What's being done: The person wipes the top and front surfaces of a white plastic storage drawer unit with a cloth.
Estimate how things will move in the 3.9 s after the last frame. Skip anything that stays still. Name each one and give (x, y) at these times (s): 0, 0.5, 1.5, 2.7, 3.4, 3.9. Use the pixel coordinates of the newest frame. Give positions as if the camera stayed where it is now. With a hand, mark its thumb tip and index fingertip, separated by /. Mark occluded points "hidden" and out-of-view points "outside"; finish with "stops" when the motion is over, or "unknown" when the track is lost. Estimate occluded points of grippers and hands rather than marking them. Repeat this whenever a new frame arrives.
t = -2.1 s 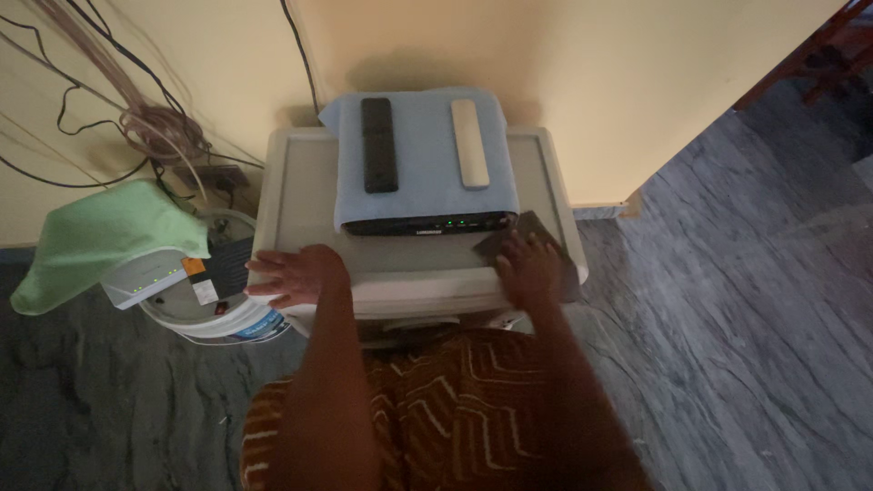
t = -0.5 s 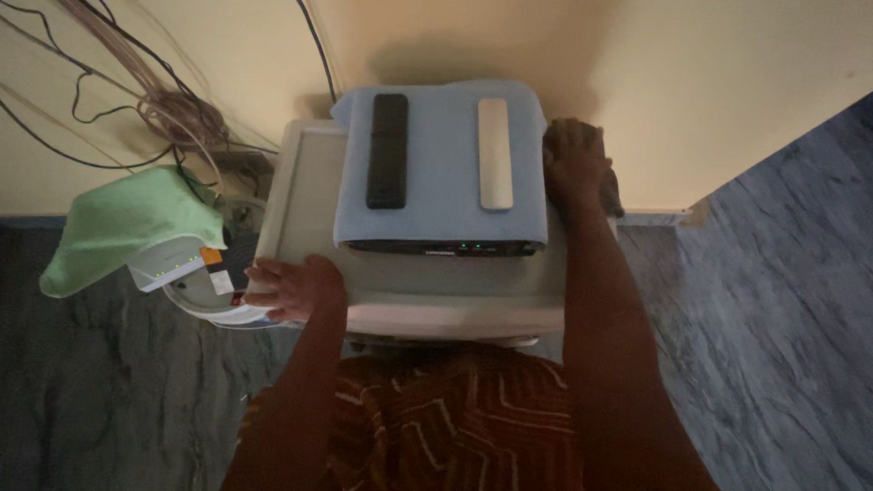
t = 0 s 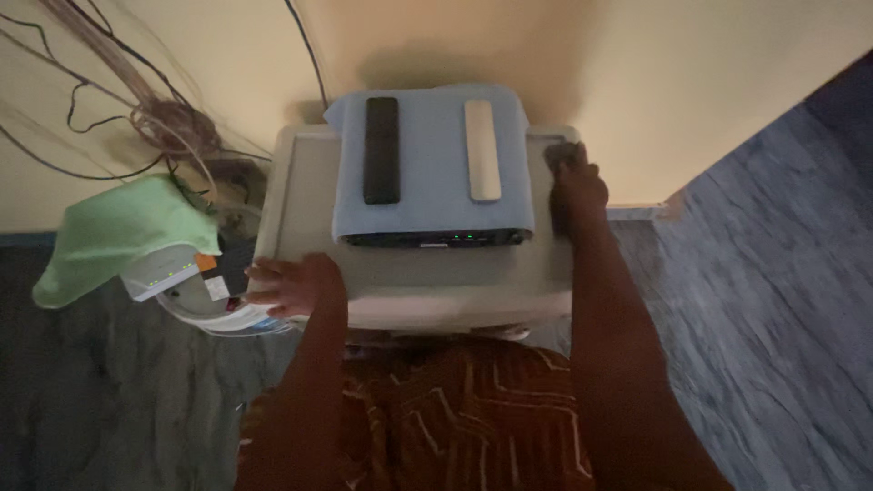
dark brown cleaning cloth: (563, 184) (568, 226) (506, 283) (422, 300) (422, 300) (416, 287)
left hand: (304, 264)/(254, 262) (298, 259)/(252, 262) (300, 265)/(251, 265) (303, 266)/(256, 266) (319, 280)/(283, 268) (458, 311)/(442, 288)
right hand: (555, 173)/(564, 158) (566, 216)/(592, 192) (471, 284)/(498, 263) (522, 250)/(545, 238) stops

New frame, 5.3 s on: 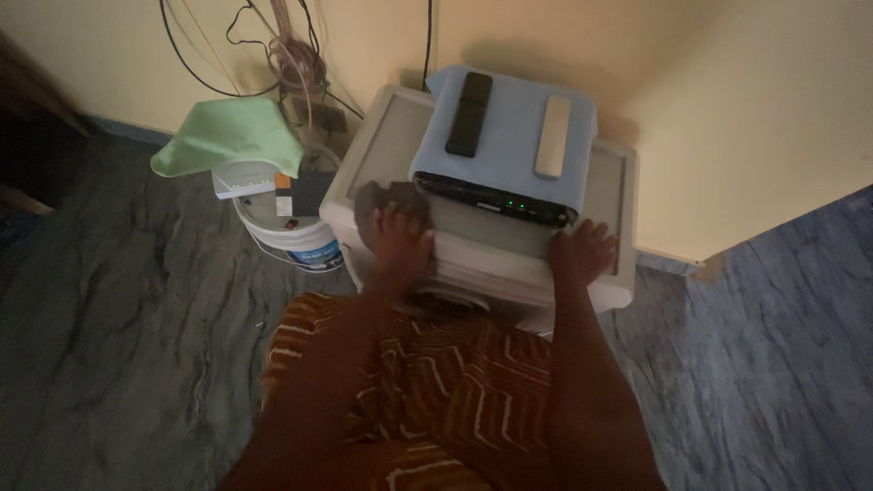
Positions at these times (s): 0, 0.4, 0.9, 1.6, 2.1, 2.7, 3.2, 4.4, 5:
dark brown cleaning cloth: (391, 214) (450, 232) (502, 247) (409, 220) (373, 196) (383, 164) (401, 132) (363, 148) (351, 181)
left hand: (430, 234)/(419, 218) (487, 266)/(482, 245) (530, 295)/(538, 254) (445, 253)/(440, 222) (397, 214)/(391, 197) (407, 182)/(407, 151) (425, 146)/(429, 125) (379, 148)/(369, 151) (377, 182)/(346, 170)

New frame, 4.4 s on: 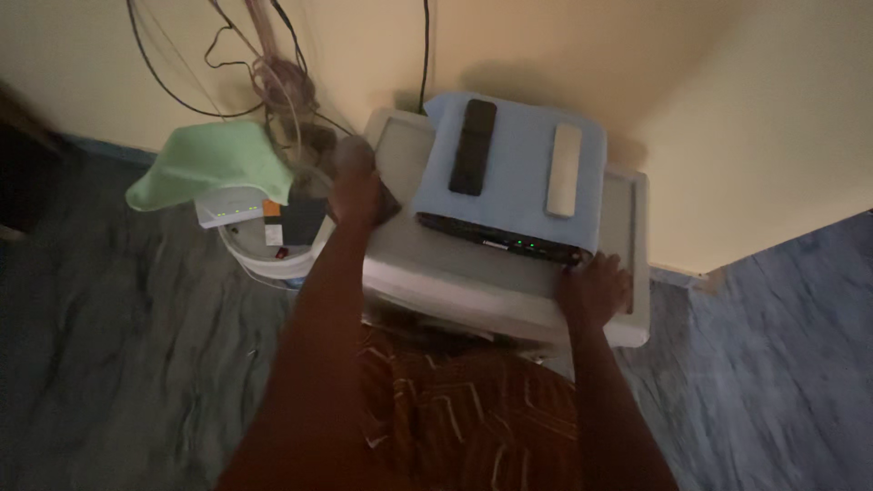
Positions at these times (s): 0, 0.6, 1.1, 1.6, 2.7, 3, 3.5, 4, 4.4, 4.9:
dark brown cleaning cloth: (357, 177) (346, 216) (395, 241) (465, 267) (519, 291) (519, 291) (513, 287) (411, 258) (395, 232) (417, 263)
left hand: (375, 179)/(364, 181) (375, 219)/(341, 206) (424, 250)/(396, 225) (503, 276)/(476, 252) (353, 220)/(320, 212) (345, 225)/(330, 224) (350, 223)/(328, 221) (348, 221)/(326, 218) stops
right hand: (574, 262)/(593, 267) (573, 264)/(601, 261) (570, 269)/(601, 259) (574, 268)/(601, 260) (575, 271)/(596, 268) (570, 270)/(595, 264) (502, 292)/(509, 278) (394, 262)/(388, 233) (379, 237)/(385, 232) (378, 260)/(401, 236)

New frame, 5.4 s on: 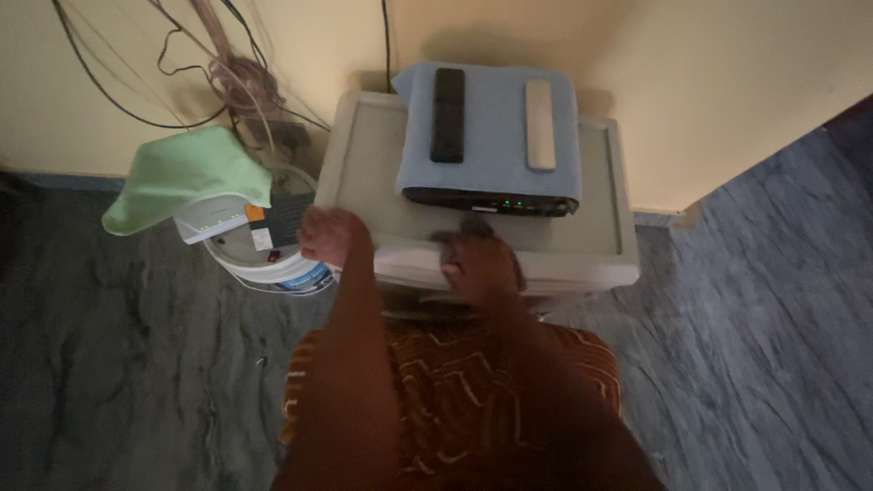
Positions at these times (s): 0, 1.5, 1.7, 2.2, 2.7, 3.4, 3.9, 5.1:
dark brown cleaning cloth: (479, 250) (535, 258) (507, 256) (411, 247) (369, 227) (412, 243) (471, 252) (596, 256)
right hand: (445, 271)/(443, 244) (513, 245)/(537, 254) (484, 246)/(498, 250) (399, 238)/(409, 236) (343, 214)/(350, 225) (384, 256)/(388, 238) (442, 262)/(457, 259) (565, 263)/(587, 248)

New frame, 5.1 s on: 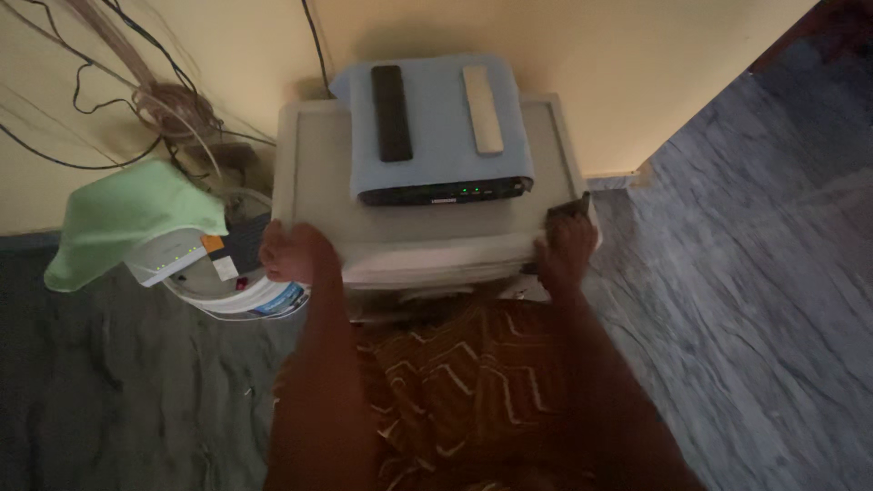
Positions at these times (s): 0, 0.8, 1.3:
dark brown cleaning cloth: (565, 229) (465, 246) (438, 257)
right hand: (537, 240)/(555, 223) (425, 259)/(452, 247) (494, 225)/(499, 228)

